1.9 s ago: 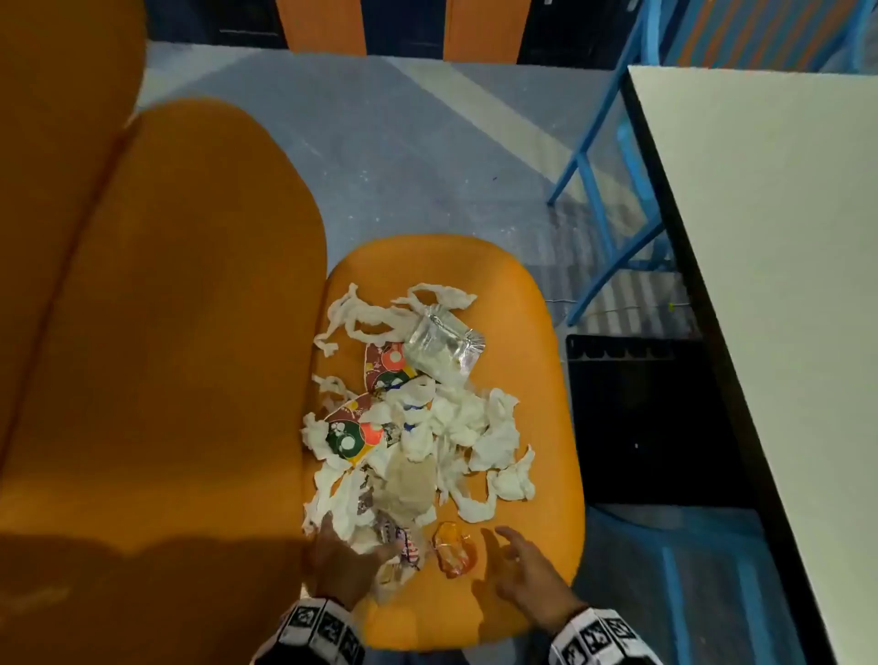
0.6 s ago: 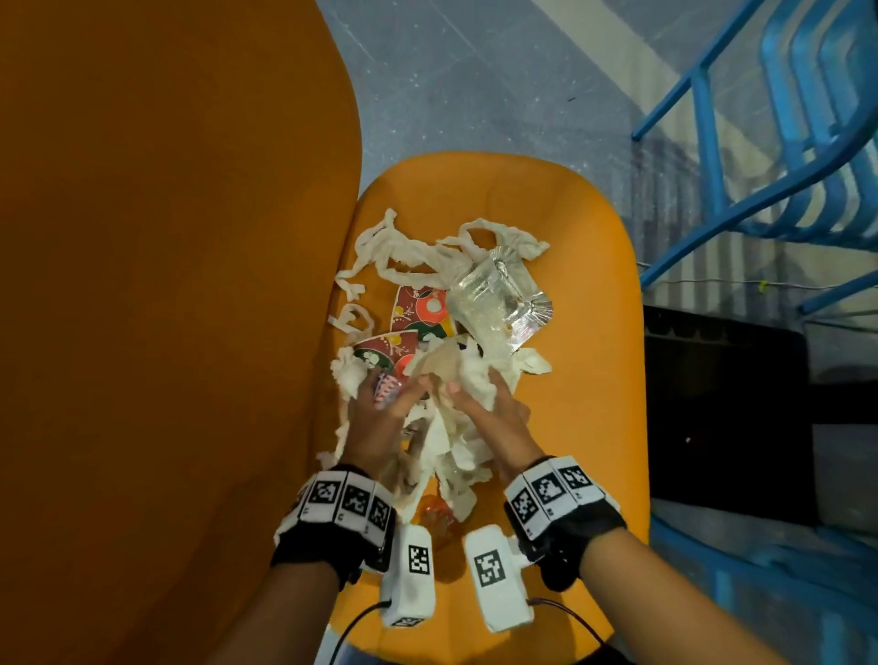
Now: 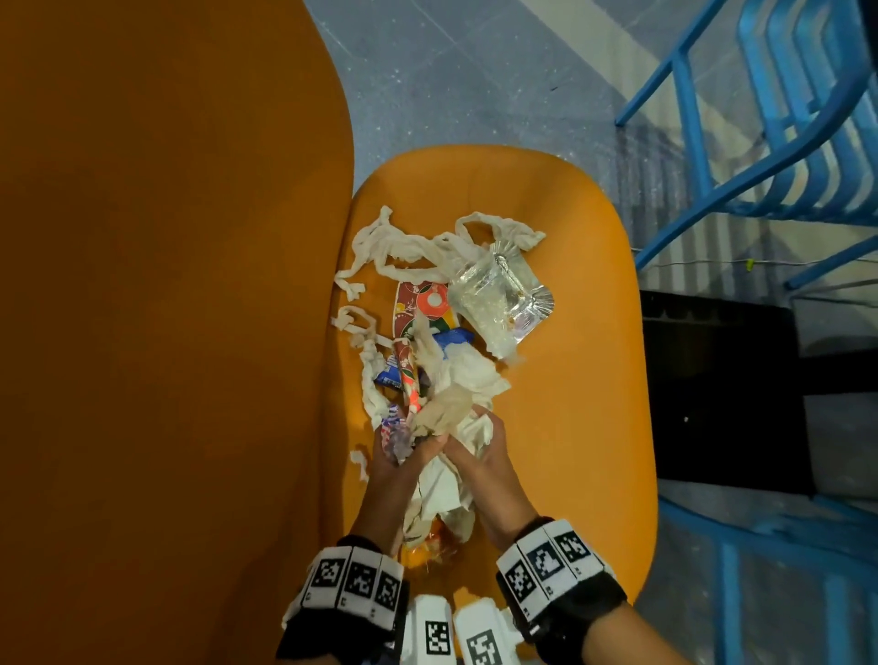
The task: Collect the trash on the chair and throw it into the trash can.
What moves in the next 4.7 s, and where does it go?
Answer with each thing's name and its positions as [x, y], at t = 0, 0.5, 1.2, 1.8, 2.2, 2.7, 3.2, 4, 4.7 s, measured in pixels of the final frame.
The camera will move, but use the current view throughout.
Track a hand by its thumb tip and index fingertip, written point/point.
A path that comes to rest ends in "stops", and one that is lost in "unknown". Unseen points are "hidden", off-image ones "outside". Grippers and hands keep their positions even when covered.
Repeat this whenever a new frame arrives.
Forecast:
wad of crumpled tissues and wrappers: [439, 425] [444, 446] [456, 449] [446, 505] [430, 492] [418, 418] [414, 391] [430, 386] [551, 517]
left hand: [447, 432]/[408, 410] [443, 461]/[424, 432] [440, 468]/[430, 445] [440, 527]/[417, 474] [416, 514]/[389, 483] [412, 433]/[341, 387] [384, 397]/[318, 390] [408, 402]/[376, 391] [538, 524]/[486, 442]
right hand: [434, 435]/[460, 405] [432, 460]/[441, 436] [445, 472]/[453, 441] [417, 523]/[430, 503] [411, 524]/[435, 488] [418, 437]/[443, 388] [401, 395]/[467, 372] [407, 403]/[434, 378] [525, 538]/[539, 501]

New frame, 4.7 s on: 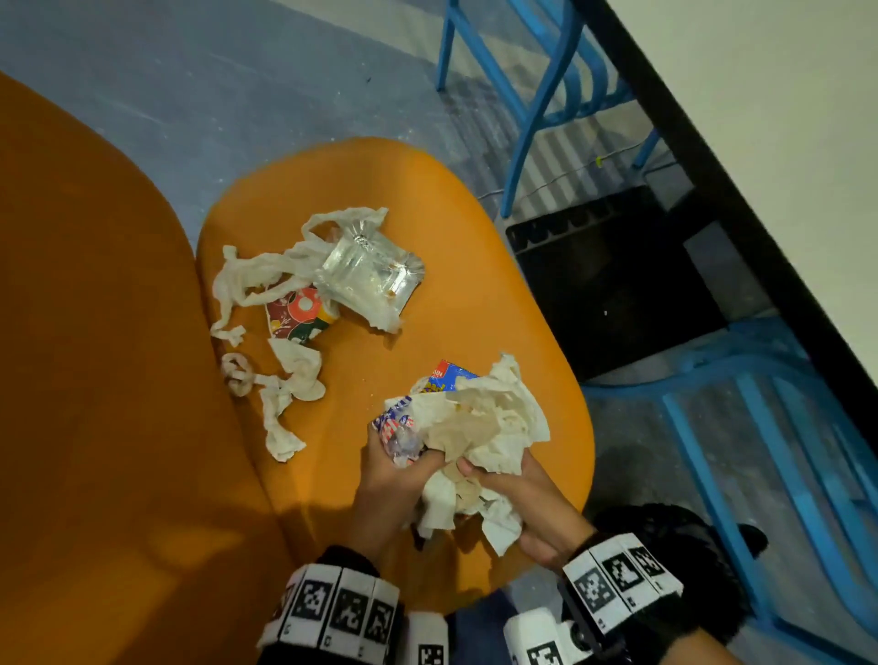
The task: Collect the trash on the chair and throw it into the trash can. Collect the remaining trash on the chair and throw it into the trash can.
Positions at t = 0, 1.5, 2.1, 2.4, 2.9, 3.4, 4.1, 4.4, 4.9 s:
wad of crumpled tissues and wrappers: [466, 439] [709, 583] [693, 586] [716, 612] hidden hidden hidden hidden hidden
silver foil tray: [370, 274] [370, 274] [370, 274] [370, 274] [370, 274] [370, 274] [361, 278] [369, 283] [411, 260]
bunch of twisted white tissue strips: [266, 273] [266, 273] [266, 273] [266, 273] [266, 273] [266, 273] [270, 281] [279, 285] [287, 268]
left hand: [454, 449]/[400, 407] [720, 621]/[648, 560] [692, 623]/[663, 563] [708, 615]/[673, 556] [386, 442]/[374, 411] [325, 388]/[292, 359] [295, 313]/[269, 301] [297, 300]/[279, 284] [260, 273]/[250, 240]
right hand: [457, 469]/[460, 432] [677, 612]/[685, 596] [666, 602]/[669, 570] [724, 606]/[725, 567] [557, 460]/[537, 419] [417, 405]/[400, 400] [365, 269]/[361, 262] [372, 268]/[370, 263] [427, 248]/[429, 242]

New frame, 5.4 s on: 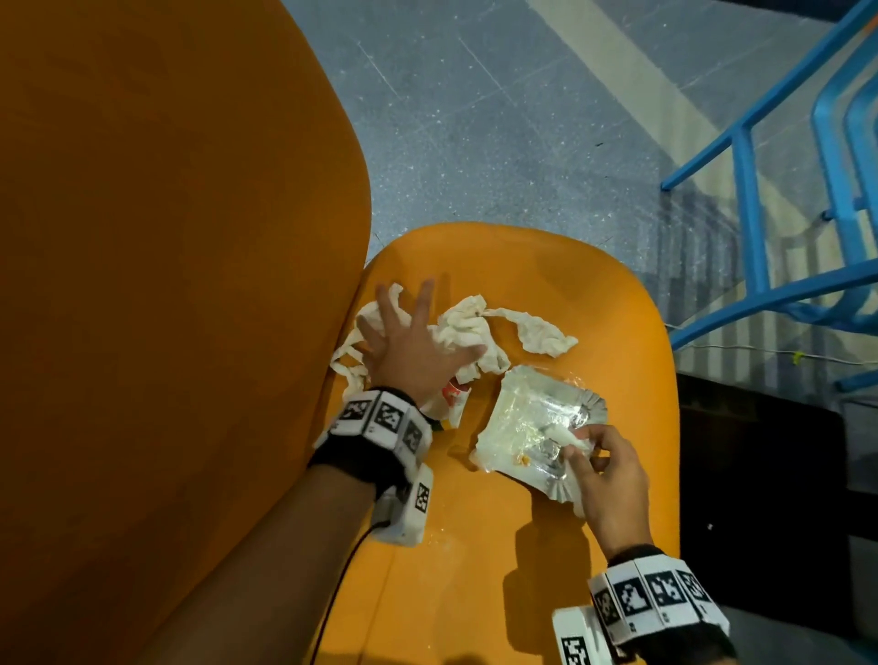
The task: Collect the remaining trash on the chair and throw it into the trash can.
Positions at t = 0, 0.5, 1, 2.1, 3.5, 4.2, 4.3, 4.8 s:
silver foil tray: [540, 433] [551, 435] [560, 445] [548, 460] [566, 456] [581, 452] [585, 456] [563, 530]
bunch of twisted white tissue strips: [453, 332] [457, 344] [412, 378] [467, 389] [540, 432] [548, 451] [549, 464] [545, 558]
flattened red patterned paper cup: [451, 402] [451, 402] [451, 402] hidden hidden hidden [539, 442] [544, 535]
left hand: [486, 346]/[431, 277] [466, 363]/[483, 336] [394, 394]/[383, 354] [480, 419]/[468, 368] [534, 470]/[528, 410] [566, 498]/[530, 387] [537, 479]/[511, 386] [561, 440]/[557, 399]
right hand: [569, 443]/[573, 432] [582, 452]/[584, 435] [586, 460]/[591, 444] [578, 479]/[616, 434] [565, 470]/[567, 451] [546, 472]/[575, 445] [554, 478]/[580, 446] [564, 588]/[591, 537]

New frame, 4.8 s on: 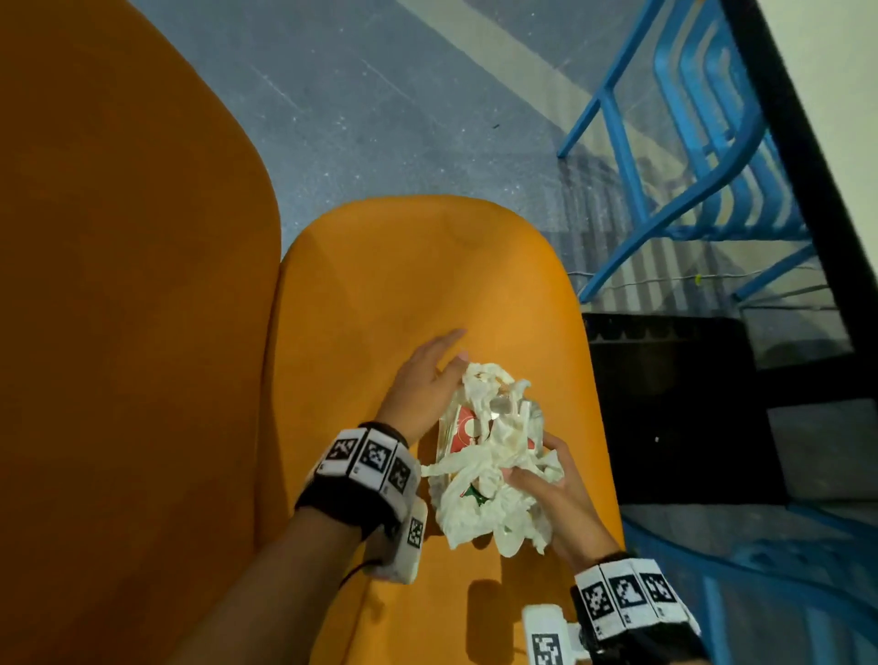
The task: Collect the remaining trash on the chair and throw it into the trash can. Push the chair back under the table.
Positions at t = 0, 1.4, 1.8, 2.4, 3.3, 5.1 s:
silver foil tray: [494, 432] [539, 519] outside hidden hidden hidden
bunch of twisted white tissue strips: [492, 469] [524, 565] outside outside outside outside
flattened red patterned paper cup: [473, 433] [523, 506] outside hidden hidden hidden
left hand: [470, 350]/[466, 322] [378, 489]/[387, 455] outside unknown
right hand: [500, 475]/[517, 431] [552, 558]/[565, 525] outside unknown

